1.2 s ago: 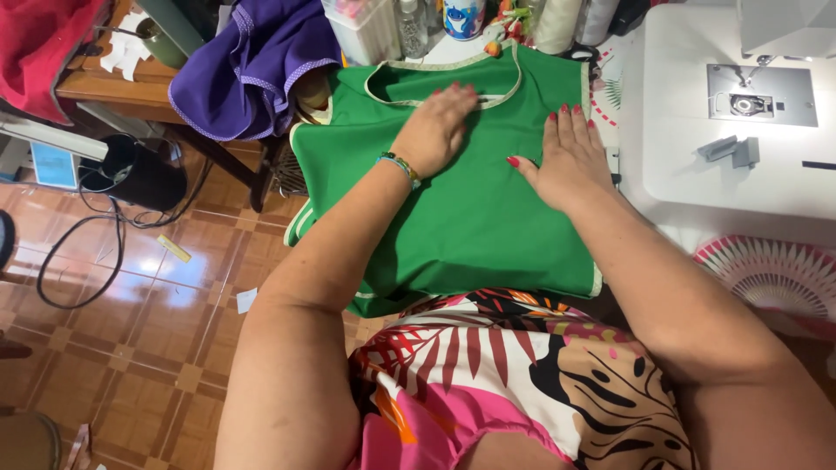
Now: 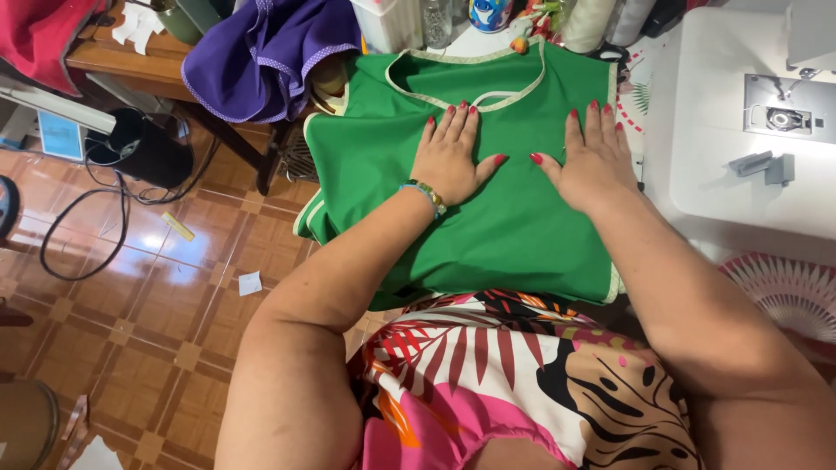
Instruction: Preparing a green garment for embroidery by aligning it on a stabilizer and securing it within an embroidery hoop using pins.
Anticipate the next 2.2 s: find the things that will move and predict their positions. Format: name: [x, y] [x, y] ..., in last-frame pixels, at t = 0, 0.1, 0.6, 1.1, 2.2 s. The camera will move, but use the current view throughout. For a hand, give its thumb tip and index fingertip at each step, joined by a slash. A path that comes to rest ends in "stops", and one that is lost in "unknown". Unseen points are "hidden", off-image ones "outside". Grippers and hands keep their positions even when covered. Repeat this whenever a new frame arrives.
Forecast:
left hand: [503, 157]/[474, 111] [494, 159]/[467, 115] [473, 160]/[469, 122] [476, 161]/[468, 124] [518, 161]/[524, 108]
right hand: [538, 155]/[576, 117] [538, 155]/[576, 118] [478, 270]/[462, 216] [505, 290]/[483, 238] [603, 181]/[597, 145]

